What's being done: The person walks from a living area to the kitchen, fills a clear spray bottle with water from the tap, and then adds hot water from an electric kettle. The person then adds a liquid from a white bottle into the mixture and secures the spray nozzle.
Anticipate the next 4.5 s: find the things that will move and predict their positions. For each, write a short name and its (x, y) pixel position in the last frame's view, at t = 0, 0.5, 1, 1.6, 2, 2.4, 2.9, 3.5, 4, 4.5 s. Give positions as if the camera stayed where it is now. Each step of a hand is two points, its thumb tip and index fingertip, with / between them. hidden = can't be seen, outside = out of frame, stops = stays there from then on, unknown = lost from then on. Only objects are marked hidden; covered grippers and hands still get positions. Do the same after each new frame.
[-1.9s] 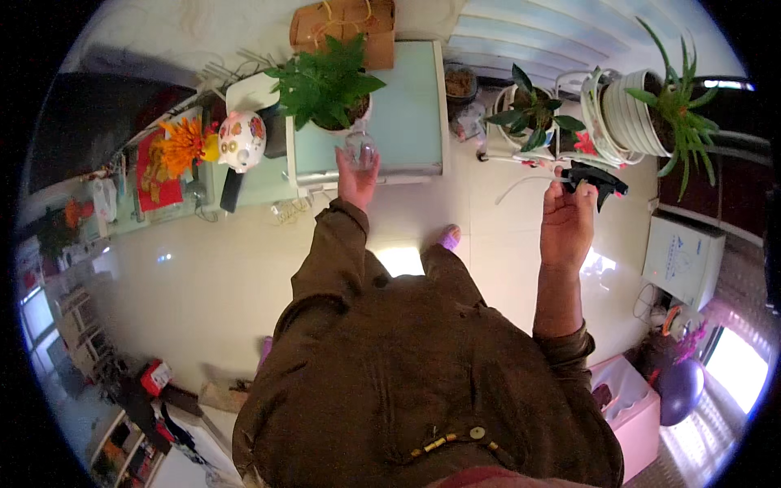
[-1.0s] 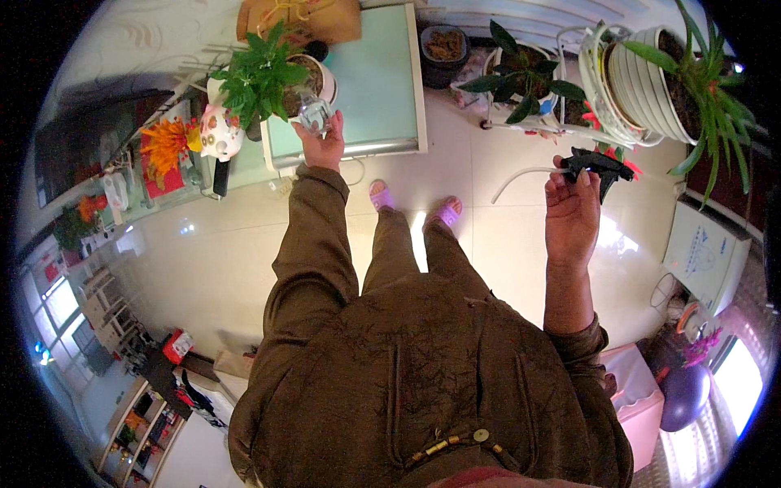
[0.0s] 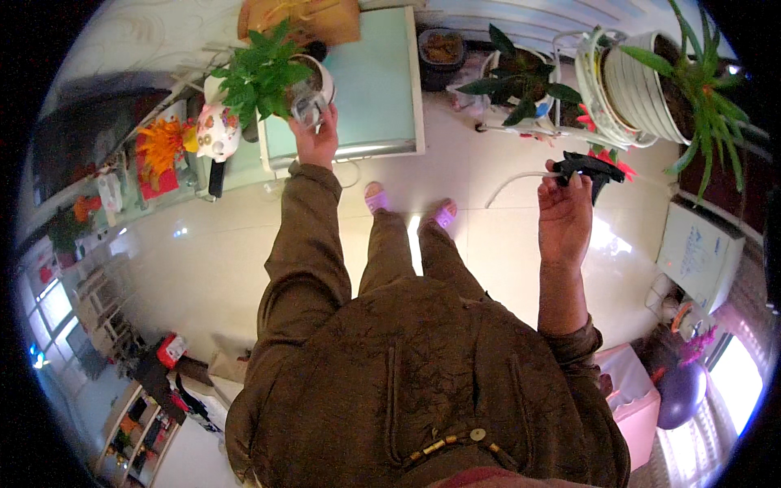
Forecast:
clear plastic spray bottle: (306, 109) (372, 105) (453, 77) (474, 67) (486, 58) (488, 63) (484, 59) (481, 45) (484, 48) (490, 59)
black spray nozzle with tube: (587, 170) (609, 200) (604, 229) (602, 216) (603, 216) (603, 221) (603, 223) (605, 224) (605, 223) (606, 237)
left hand: (291, 113)/(308, 103) (346, 104)/(366, 97) (439, 65)/(445, 65) (477, 53)/(464, 55) (499, 49)/(488, 44) (496, 59)/(488, 52) (493, 59)/(481, 53) (487, 31)/(472, 32) (499, 48)/(488, 42) (501, 66)/(490, 50)
right hand: (577, 179)/(573, 163) (600, 207)/(599, 194) (595, 233)/(595, 223) (593, 222)/(592, 212) (596, 223)/(592, 213) (594, 225)/(593, 214) (594, 227)/(592, 215) (596, 229)/(594, 220) (598, 229)/(595, 219) (599, 242)/(596, 231)

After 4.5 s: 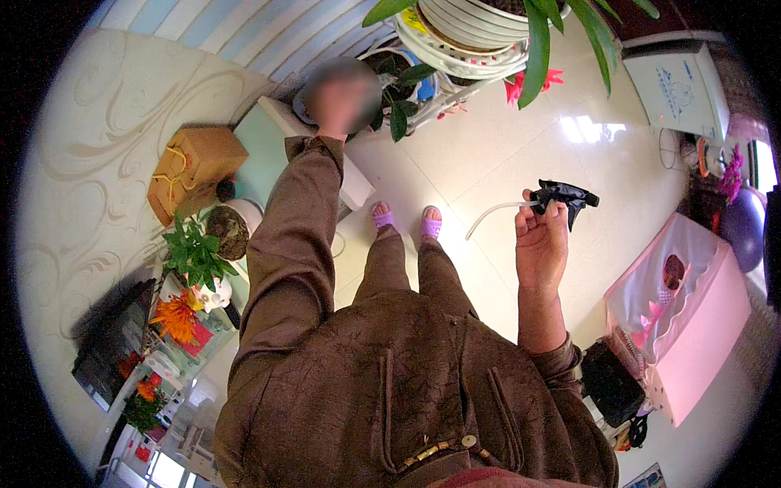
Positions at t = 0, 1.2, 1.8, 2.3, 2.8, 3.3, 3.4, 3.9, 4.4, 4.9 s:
clear plastic spray bottle: (356, 85) (333, 81) (364, 54) (389, 67) (369, 61) outside outside outside (400, 4) (416, 166)
black spray nozzle with tube: (563, 196) (568, 196) (573, 201) (597, 213) (613, 228) (622, 241) (624, 243) (631, 244) (631, 232) (683, 194)
left hand: (368, 85)/(351, 75) (347, 81)/(317, 65) (381, 60)/(352, 27) (402, 82)/(395, 39) (347, 46)/(356, 46) outside outside outside outside (367, 172)/(403, 142)
right hand: (557, 208)/(549, 196) (564, 207)/(553, 199) (566, 213)/(558, 198) (588, 223)/(581, 205) (603, 236)/(598, 221) (612, 247)/(611, 238) (616, 250)/(614, 240) (622, 252)/(620, 238) (622, 241)/(619, 228) (666, 202)/(666, 167)

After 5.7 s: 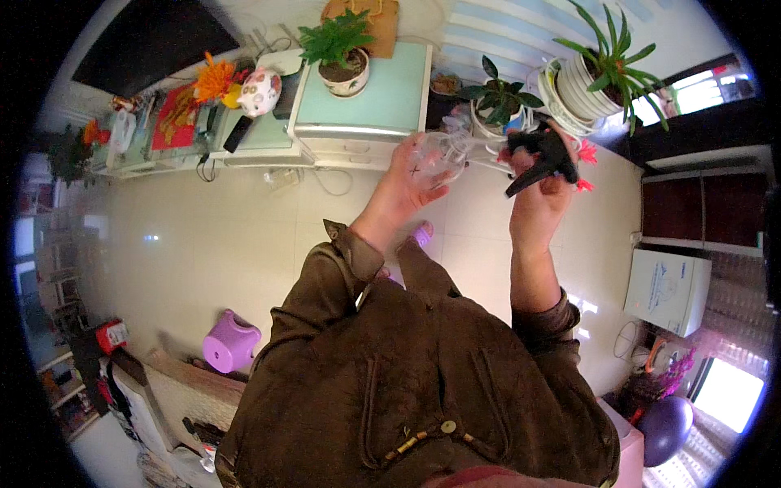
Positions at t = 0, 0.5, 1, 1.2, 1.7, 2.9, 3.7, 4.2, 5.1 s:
clear plastic spray bottle: (437, 159) (450, 238) (539, 288) (555, 301) (537, 305) (198, 319) (103, 243) (92, 215) (93, 209)
black spray nozzle with tube: (543, 155) (506, 240) (592, 294) (601, 304) (583, 307) (179, 308) (96, 236) (83, 228) (80, 220)
left hand: (405, 137)/(427, 136) (418, 221)/(442, 212) (531, 272)/(531, 259) (550, 285)/(548, 276) (530, 292)/(530, 282) (175, 322)/(187, 296) (92, 247)/(97, 228) (84, 221)/(91, 205) (87, 212)/(94, 196)
right hand: (518, 154)/(548, 126) (484, 251)/(510, 206) (574, 298)/(597, 269) (588, 309)/(598, 288) (572, 312)/(580, 292) (185, 329)/(155, 306) (134, 266)/(137, 265) (245, 154)/(250, 152) (250, 158)/(255, 151)

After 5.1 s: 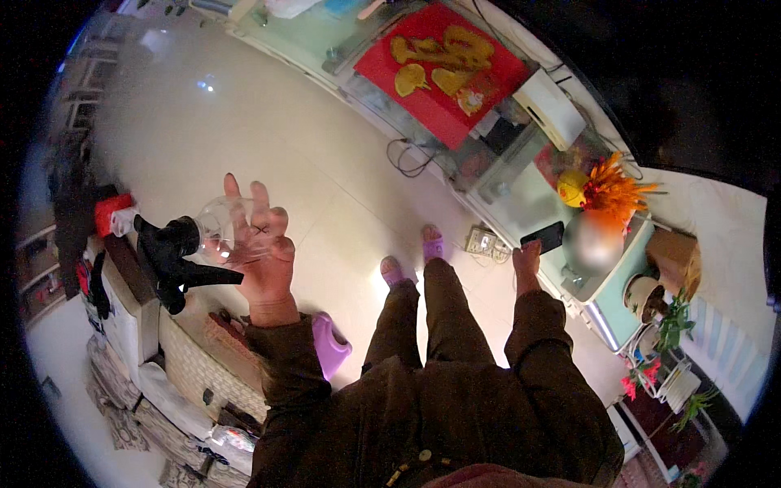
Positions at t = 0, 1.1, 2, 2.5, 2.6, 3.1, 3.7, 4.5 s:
clear plastic spray bottle: (228, 231) (170, 174) (153, 162) (150, 164) (148, 169) (124, 159) (115, 88) (125, 71)
black spray nozzle with tube: (170, 256) (92, 196) (73, 188) (75, 188) (80, 191) (96, 175) (81, 106) (98, 96)
left hand: (201, 234)/(232, 173) (149, 199)/(186, 114) (133, 193)/(177, 101) (130, 188)/(176, 102) (127, 192)/(168, 114) (104, 176)/(132, 130) (102, 92)/(128, 61) (107, 82)/(131, 54)
right hand: (513, 250)/(521, 247) (517, 292)/(524, 286) (534, 272)/(542, 268) (536, 263)/(545, 258) (533, 260)/(541, 254) (473, 160)/(478, 159) (389, 50)/(395, 55) (383, 28)/(389, 32)

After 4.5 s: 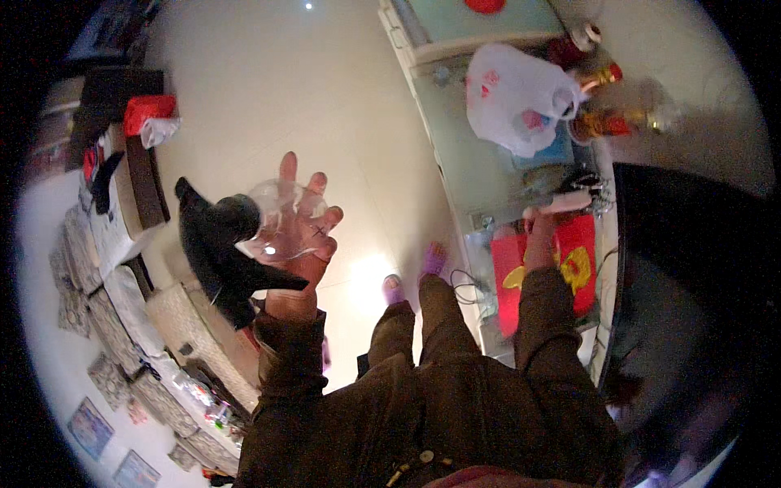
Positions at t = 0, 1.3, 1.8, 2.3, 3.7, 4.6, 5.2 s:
clear plastic spray bottle: (283, 221) (90, 266) (71, 232) (59, 208) (59, 169) hidden hidden
black spray nozzle with tube: (222, 250) (85, 258) (67, 227) (57, 208) (59, 167) hidden hidden
pale pink comb: (559, 205) (220, 103) (79, 141) (63, 126) (70, 110) hidden hidden
left hand: (237, 215)/(288, 156) (84, 274)/(86, 253) (69, 243)/(69, 225) (56, 215)/(58, 202) (55, 175)/(60, 164) unknown
right hand: (534, 204)/(536, 209) (249, 124)/(255, 123) (93, 130)/(96, 129) (70, 117)/(73, 116) (78, 117)/(76, 113) unknown

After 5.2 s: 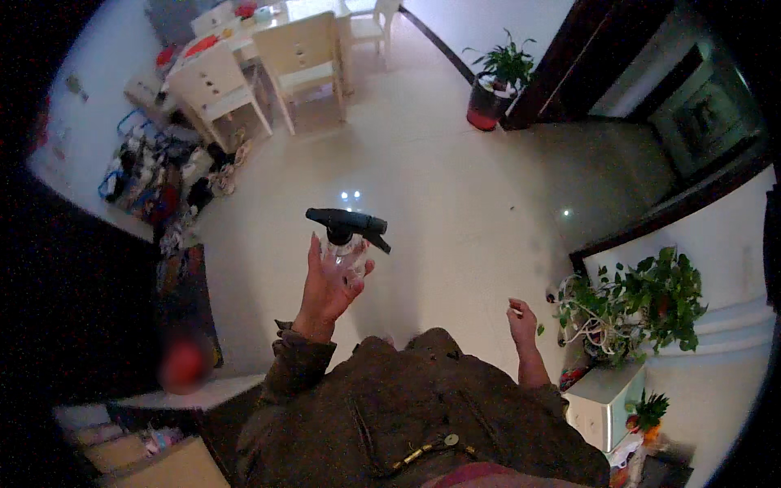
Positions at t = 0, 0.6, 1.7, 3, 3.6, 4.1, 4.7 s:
clear plastic spray bottle: (344, 256) (387, 81) outside outside outside outside outside
black spray nozzle with tube: (347, 223) (387, 65) outside outside outside outside outside
left hand: (314, 236)/(352, 233) (365, 72)/(390, 73) outside outside outside outside outside
right hand: (509, 311)/(511, 300) (443, 90)/(441, 81) outside outside outside outside outside

